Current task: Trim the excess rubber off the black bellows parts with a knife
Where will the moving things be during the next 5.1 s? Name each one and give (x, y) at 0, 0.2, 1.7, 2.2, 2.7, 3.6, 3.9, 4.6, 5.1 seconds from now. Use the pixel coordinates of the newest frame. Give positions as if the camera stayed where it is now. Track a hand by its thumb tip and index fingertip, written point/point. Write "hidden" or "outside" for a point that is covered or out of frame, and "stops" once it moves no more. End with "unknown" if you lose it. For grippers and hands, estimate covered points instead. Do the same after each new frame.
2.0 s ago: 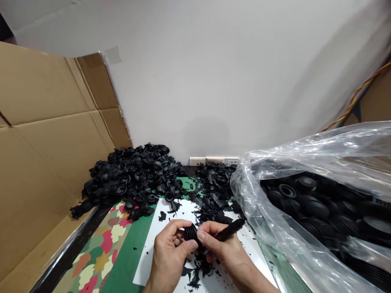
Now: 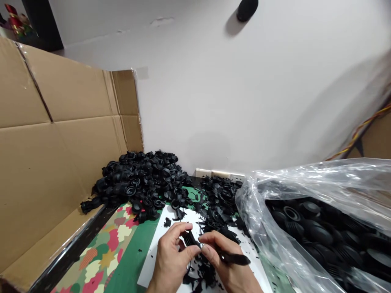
black-handled trimming knife: (233, 258) (227, 259) hidden (227, 237) (219, 237) (203, 236) (195, 260) (236, 222) (231, 238)
black rubber bellows: hidden hidden hidden hidden hidden (186, 227) (187, 234) (192, 240) (190, 244)
left hand: (196, 246)/(194, 226) (196, 248)/(198, 227) (194, 233)/(194, 234) (173, 200)/(173, 198) unknown

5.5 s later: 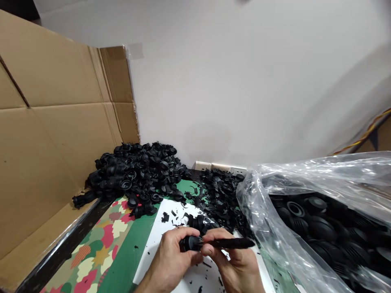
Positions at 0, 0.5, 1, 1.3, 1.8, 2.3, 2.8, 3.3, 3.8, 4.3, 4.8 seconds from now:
black-handled trimming knife: (229, 243) (241, 219) (220, 232) (210, 233) (217, 209) (209, 238) (198, 238) (221, 207) (232, 215) (250, 206) (206, 228)
black rubber bellows: (190, 243) (187, 237) (192, 231) (191, 234) (204, 271) (189, 235) (182, 239) (176, 258) (161, 228) (157, 232) (173, 231)
left hand: (204, 252)/(203, 239) (196, 246)/(193, 227) (195, 235)/(191, 224) (197, 233)/(193, 226) (202, 254)/(196, 243) (191, 232)/(189, 224) (196, 237)/(190, 238) (182, 253)/(180, 251) (164, 220)/(160, 218) (162, 225)/(160, 221) (172, 219)/(174, 224)
right hand: (205, 243)/(204, 242) (224, 217)/(223, 220) (212, 232)/(204, 224) (200, 227)/(201, 239) (210, 210)/(213, 218) (199, 235)/(192, 232) (205, 239)/(203, 249) (214, 207)/(222, 217) (223, 209)/(226, 220) (241, 197)/(239, 204) (201, 230)/(195, 225)

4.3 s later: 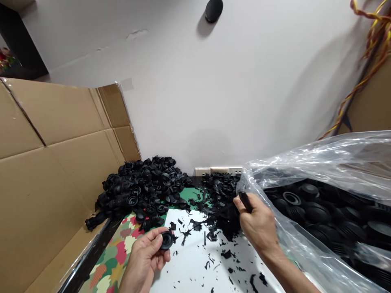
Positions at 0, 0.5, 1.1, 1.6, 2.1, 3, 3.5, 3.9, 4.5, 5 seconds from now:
black-handled trimming knife: (246, 203) (210, 230) (218, 231) (217, 232) (222, 228) (214, 233) (226, 208) (216, 253) (233, 212) (232, 227)
black rubber bellows: (166, 240) (180, 237) (199, 234) (200, 241) (193, 237) (203, 248) (201, 257) (198, 254) (203, 285) (185, 246)
left hand: (169, 232)/(168, 230) (178, 226)/(181, 230) (198, 230)/(197, 224) (203, 243)/(199, 237) (190, 227)/(190, 227) (210, 242)/(202, 248) (203, 251)/(202, 248) (197, 246)/(199, 245) (200, 267)/(203, 267) (182, 237)/(183, 231)
right hand: (236, 196)/(236, 203) (206, 233)/(200, 229) (203, 230)/(206, 239) (206, 229)/(206, 240) (206, 228)/(202, 225) (204, 231)/(213, 243) (220, 204)/(218, 209) (209, 244)/(202, 251) (224, 218)/(224, 223) (215, 222)/(213, 233)

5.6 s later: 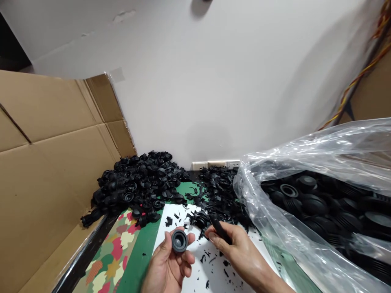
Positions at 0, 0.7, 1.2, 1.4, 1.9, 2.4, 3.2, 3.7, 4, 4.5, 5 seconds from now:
black-handled trimming knife: (221, 231) (222, 231) (216, 240) (216, 239) (217, 237) (217, 236) (228, 223) (228, 225) (219, 237) (218, 237) (236, 229)
black rubber bellows: (179, 241) (181, 241) (188, 240) (193, 241) (196, 243) (195, 244) (189, 244) (190, 242) (198, 243) (195, 244) (194, 242)
left hand: (174, 230)/(182, 230) (176, 229)/(181, 229) (201, 251)/(190, 227) (201, 251)/(196, 228) (200, 250)/(195, 233) (199, 249)/(194, 236) (193, 246)/(194, 239) (192, 247)/(196, 236) (199, 247)/(204, 236) (199, 238)/(198, 237) (197, 240)/(199, 239)
right hand: (209, 232)/(211, 243) (211, 234)/(208, 237) (199, 240)/(201, 252) (197, 243)/(200, 250) (200, 245)/(207, 251) (198, 244)/(206, 250) (215, 221)/(210, 225) (213, 226)/(214, 239) (202, 239)/(206, 249) (202, 237)/(208, 250) (212, 232)/(211, 232)

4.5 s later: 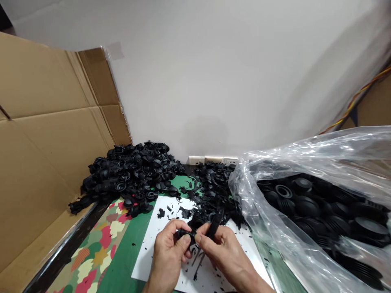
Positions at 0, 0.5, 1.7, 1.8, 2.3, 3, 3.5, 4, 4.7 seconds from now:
black-handled trimming knife: (210, 233) (230, 226) (235, 217) (229, 216) (202, 230) (206, 227) (224, 226) (225, 230) (220, 260)
black rubber bellows: (186, 238) (185, 236) (183, 243) (181, 242) (181, 241) (183, 239) (181, 239) (182, 239) (186, 249)
left hand: (191, 232)/(190, 231) (188, 234)/(190, 233) (188, 241)/(187, 237) (185, 239)/(184, 235) (186, 238)/(184, 234) (187, 236)/(186, 234) (184, 236)/(187, 235) (185, 236)/(189, 236) (192, 242)/(193, 244)
right hand: (194, 231)/(199, 245) (205, 228)/(204, 227) (213, 217)/(212, 218) (210, 218)/(209, 222) (189, 238)/(189, 245) (189, 233)/(194, 245) (204, 226)/(198, 225) (200, 233)/(199, 230) (204, 235)/(196, 240)

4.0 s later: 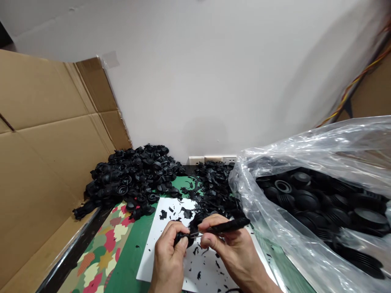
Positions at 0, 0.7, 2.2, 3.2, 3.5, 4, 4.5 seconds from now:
black-handled trimming knife: (225, 227) (221, 257) (224, 231) (224, 215) (206, 228) (208, 225) (209, 225)
black rubber bellows: (184, 239) (188, 248) (183, 243) (181, 242) (183, 242) (188, 241) (189, 238)
left hand: (187, 235)/(191, 235) (193, 241)/(194, 243) (186, 238)/(189, 238) (185, 239)/(182, 234) (186, 238)/(184, 234) (191, 238)/(190, 233) (192, 235)/(189, 230)
right hand: (200, 231)/(200, 229) (204, 233)/(198, 239) (199, 237)/(199, 232) (206, 218)/(207, 230) (192, 235)/(192, 244) (190, 232)/(197, 247) (193, 229)/(200, 243)

